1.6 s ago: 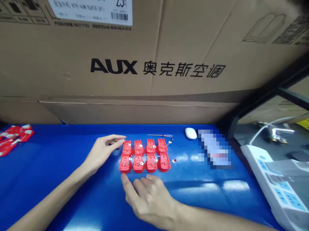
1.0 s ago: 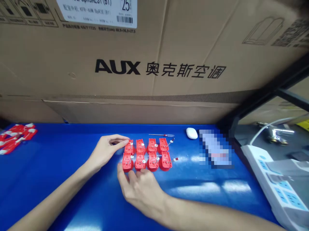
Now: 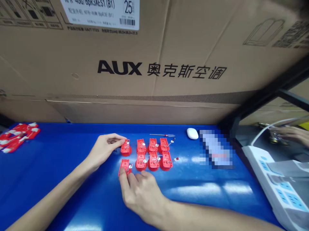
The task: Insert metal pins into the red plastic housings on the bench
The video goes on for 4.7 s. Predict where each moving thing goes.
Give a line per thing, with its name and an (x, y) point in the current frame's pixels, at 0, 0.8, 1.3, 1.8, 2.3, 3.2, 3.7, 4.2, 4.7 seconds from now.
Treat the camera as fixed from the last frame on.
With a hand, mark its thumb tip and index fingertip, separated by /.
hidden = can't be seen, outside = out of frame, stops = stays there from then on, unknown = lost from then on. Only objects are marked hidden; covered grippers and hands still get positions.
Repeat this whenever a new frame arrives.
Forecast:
red plastic housing: (126, 148) (139, 194) (142, 192) stops
red plastic housing: (125, 169) (161, 191) (164, 185) stops
small white pin piece: (130, 166) (172, 193) (175, 182) stops
small white pin piece: (128, 143) (144, 193) (147, 196) stops
left hand: (128, 141)/(127, 140) (140, 183)/(140, 183) (140, 176)/(143, 173) (135, 169)/(137, 171) (136, 144)/(135, 135) (141, 143)/(142, 136) (144, 144)/(141, 137) (141, 146)/(138, 138) (142, 151)/(138, 140)
right hand: (129, 182)/(123, 169) (163, 202)/(161, 194) (169, 195)/(164, 190) (168, 196)/(164, 192) (169, 196)/(164, 191) (169, 194)/(163, 187) stops

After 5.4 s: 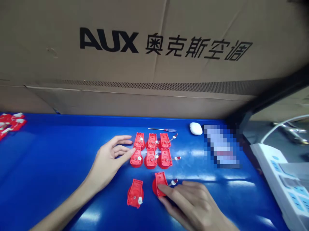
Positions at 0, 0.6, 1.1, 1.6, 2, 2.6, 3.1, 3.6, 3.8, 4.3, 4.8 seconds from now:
red plastic housing: (135, 194) (135, 194) (135, 194) (140, 193) (143, 195) (144, 193) stops
small white pin piece: (174, 182) (174, 182) (174, 182) (174, 187) (174, 188) (173, 188) (174, 188) (174, 187) (174, 186) (176, 186) (177, 192)
small white pin piece: (140, 201) (140, 201) (140, 201) (146, 196) (146, 195) (152, 195) (152, 195) (150, 190) (151, 190) (151, 191) (149, 194)
left hand: (135, 151)/(131, 139) (133, 150)/(127, 138) outside/(148, 177) (149, 205)/(147, 177) (150, 203)/(146, 177) (152, 200)/(152, 177) (151, 198)/(154, 176) (153, 201)/(159, 176) (153, 199)/(159, 176) (159, 202)/(162, 174) (158, 199)/(162, 174)
right hand: (167, 199)/(160, 188) (166, 198)/(160, 190) (167, 201)/(161, 194) (166, 202)/(161, 194) (166, 203)/(161, 193) (165, 203)/(161, 194) (166, 204)/(161, 195) (166, 204)/(161, 195) (166, 202)/(161, 193) (176, 197)/(175, 182) (175, 196)/(170, 193)

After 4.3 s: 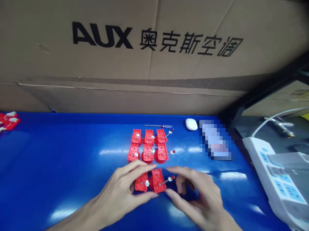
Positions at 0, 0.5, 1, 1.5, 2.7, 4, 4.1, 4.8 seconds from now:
red plastic housing: (141, 182) (140, 183) (142, 183) (142, 189) (140, 186) stops
red plastic housing: (158, 181) (157, 180) (159, 181) (158, 185) (149, 179) (154, 184) stops
small white pin piece: (171, 178) (172, 183) (172, 188) hidden hidden hidden hidden (179, 168)
small white pin piece: (147, 184) (146, 186) (147, 183) (150, 193) (148, 190) hidden hidden hidden
left hand: (155, 194)/(158, 167) (154, 191)/(157, 168) (155, 193)/(158, 169) (156, 202)/(161, 171) (149, 192)/(152, 177) (152, 195)/(152, 175) (152, 195)/(152, 175) (150, 192)/(151, 173)
right hand: (170, 188)/(169, 174) (170, 187)/(165, 184) (168, 196)/(164, 191) (167, 202)/(159, 197) (149, 197)/(143, 191) (184, 175)/(185, 188) (189, 175)/(185, 183) (176, 174)/(172, 172)

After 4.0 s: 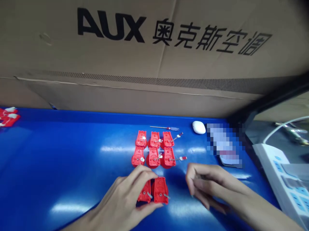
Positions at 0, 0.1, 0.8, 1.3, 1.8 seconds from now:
right hand: (196, 184)/(196, 198) (200, 183)/(195, 192) (184, 180)/(179, 178) (179, 177)/(182, 179) (178, 176)/(180, 180)

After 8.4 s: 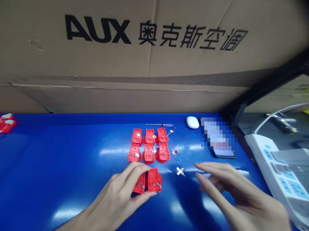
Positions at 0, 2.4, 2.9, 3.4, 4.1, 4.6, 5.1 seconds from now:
small white pin piece: (181, 171) (181, 171) (181, 171) (181, 171) (181, 171) (171, 172) (170, 171)
small white pin piece: (180, 172) (180, 172) (180, 172) (180, 172) (176, 175) (174, 177) (173, 176)

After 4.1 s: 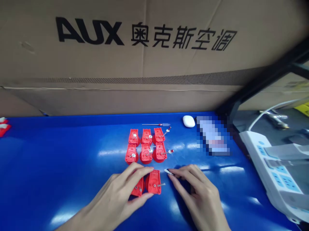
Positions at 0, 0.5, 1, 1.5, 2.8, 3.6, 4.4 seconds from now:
right hand: (175, 178)/(169, 172) (172, 178)/(168, 167) (172, 178)/(169, 170) (174, 179)/(168, 174) (181, 182)/(173, 176) (177, 191)/(172, 175) (161, 190)/(156, 192)

